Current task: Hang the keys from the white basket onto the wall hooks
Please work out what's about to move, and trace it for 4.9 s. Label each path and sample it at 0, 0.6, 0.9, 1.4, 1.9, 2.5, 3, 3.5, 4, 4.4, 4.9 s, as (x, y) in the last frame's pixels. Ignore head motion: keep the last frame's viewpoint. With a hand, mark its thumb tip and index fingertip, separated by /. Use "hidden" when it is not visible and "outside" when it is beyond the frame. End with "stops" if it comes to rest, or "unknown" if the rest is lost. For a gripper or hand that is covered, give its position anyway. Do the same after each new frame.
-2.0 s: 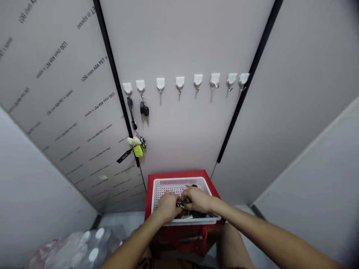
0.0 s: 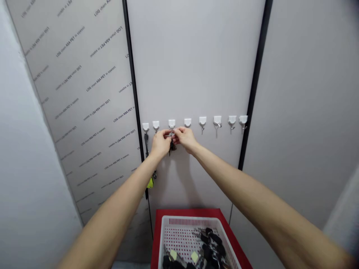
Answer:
pair of black-headed keys: hidden (188, 266) (188, 267) (183, 240) (184, 211) (187, 200) (192, 140) (188, 139) stops
bunch of black-headed keys: hidden hidden hidden hidden hidden hidden hidden hidden (205, 236) (202, 239) (199, 231)
left hand: (169, 138)/(172, 133) (178, 215)/(181, 206) (181, 265)/(184, 259) (180, 231)/(181, 236) (185, 223)/(188, 216) (187, 207)/(183, 192) (192, 153)/(191, 141) (187, 159)/(186, 149) (198, 247)/(199, 232) (198, 245)/(202, 232) (199, 241)/(200, 226)
right hand: (174, 130)/(174, 133) (182, 193)/(178, 191) outside/(189, 258) (188, 240)/(189, 243) (186, 206)/(188, 210) (191, 196)/(189, 196) (194, 133)/(191, 132) (194, 135)/(190, 132) (211, 239)/(204, 234) (210, 241)/(205, 238) (208, 229)/(205, 228)

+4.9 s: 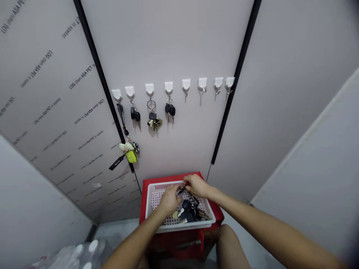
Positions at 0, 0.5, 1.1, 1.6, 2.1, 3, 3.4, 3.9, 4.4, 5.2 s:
bunch of black-headed keys: (182, 191) (178, 180) (174, 174) (183, 163) (188, 101) (186, 106) stops
black oval-headed keys on ring: hidden hidden hidden hidden hidden (186, 203) (184, 202) (177, 179) (182, 165) (202, 101)
left hand: (181, 198)/(182, 187) (175, 178)/(178, 178) (173, 171)/(174, 174) (174, 162)/(174, 157) (180, 108)/(181, 103) (180, 209)/(182, 201) (179, 207)/(182, 208) (177, 183)/(177, 186) (175, 168)/(176, 165) (198, 116)/(195, 105)
right hand: (188, 188)/(186, 188) (180, 177)/(177, 172) (182, 173)/(180, 172) (184, 159)/(184, 161) (191, 90)/(191, 95) (195, 207)/(189, 204) (190, 194)/(186, 197) (183, 187)/(177, 177) (188, 160)/(186, 163) (208, 88)/(208, 91)

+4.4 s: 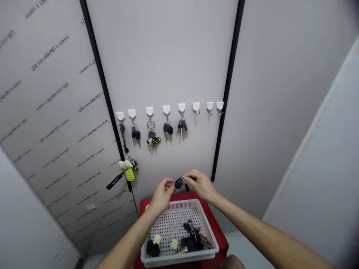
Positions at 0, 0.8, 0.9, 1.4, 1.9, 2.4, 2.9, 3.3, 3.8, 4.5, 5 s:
black oval-headed keys on ring: (181, 183) (196, 122) (195, 125) stops
bunch of black and silver keys: hidden hidden hidden (191, 230) (186, 229) (187, 187) (201, 149) (210, 121) (209, 125) stops
black key fob with leather strap: (191, 243) (191, 243) (191, 243) (191, 243) (191, 243) (191, 243) (191, 243) (191, 243) (191, 243) (192, 247) (200, 255)
left hand: (173, 187)/(175, 183) (193, 137)/(190, 126) (194, 139)/(192, 128) (181, 217)/(183, 207) (188, 242)/(191, 228) (185, 193)/(185, 184) (196, 157)/(197, 150) (212, 129)/(210, 120) (202, 165)/(201, 156) (186, 249)/(187, 244) (191, 261)/(191, 252)
right hand: (185, 178)/(184, 182) (201, 112)/(201, 114) (199, 115)/(199, 118) (196, 200)/(187, 195) (189, 224)/(185, 226) (187, 181)/(190, 182) (207, 140)/(207, 141) (216, 113)/(217, 113) (220, 122)/(217, 118) (195, 247)/(192, 241) (199, 235)/(190, 232)

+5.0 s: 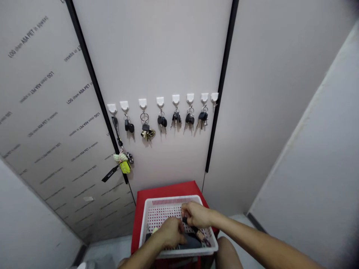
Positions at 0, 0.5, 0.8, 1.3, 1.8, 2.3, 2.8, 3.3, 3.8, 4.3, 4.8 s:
black key fob with leather strap: (191, 238) (185, 233) (179, 224) (176, 210) (203, 146) (213, 136) (214, 135) (215, 134) (209, 137) stops
left hand: (183, 243)/(184, 236) (178, 235)/(181, 233) (171, 225)/(173, 221) (169, 216)/(170, 212) (196, 152)/(195, 147) (209, 144)/(208, 136) (211, 142)/(209, 134) (205, 148)/(206, 139) (174, 161)/(173, 154) (143, 138)/(116, 114) (128, 138)/(113, 125)
right hand: (191, 221)/(183, 219) (190, 223)/(189, 223) (188, 215)/(187, 214) (179, 183)/(178, 185) (217, 116)/(215, 118) (222, 105)/(220, 107) (222, 105)/(220, 106) (218, 112)/(217, 111) (195, 149)/(195, 150) (166, 137)/(178, 105) (159, 138)/(161, 121)

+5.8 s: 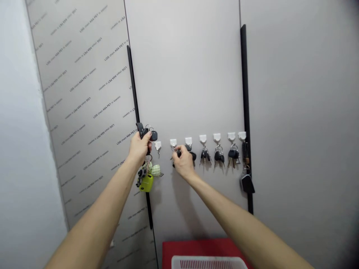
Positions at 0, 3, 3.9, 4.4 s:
lanyard keychain with neon green tag: (147, 173) outside stops
pair of black-headed keys: (191, 155) (211, 252) stops
bunch of black-headed keys: (205, 155) hidden (225, 160) (234, 161)
black oval-headed keys on ring: (219, 156) (235, 163) (245, 134) hidden
bunch of black and silver keys: (233, 155) (233, 155) (241, 160) hidden
right hand: (175, 153)/(173, 150) (233, 155)/(239, 159) (257, 142)/(260, 143) unknown

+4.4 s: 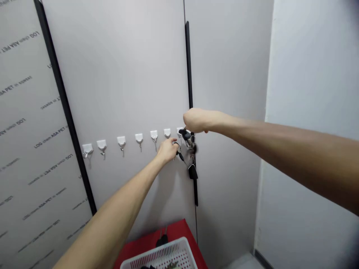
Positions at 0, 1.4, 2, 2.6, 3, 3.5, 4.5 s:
pair of black-headed keys: (162, 240) (162, 240) (162, 240) (162, 240) (162, 240) (157, 232) (147, 231)
black key fob with leather strap: (192, 170) (190, 168) (191, 154) (168, 255) (170, 261) stops

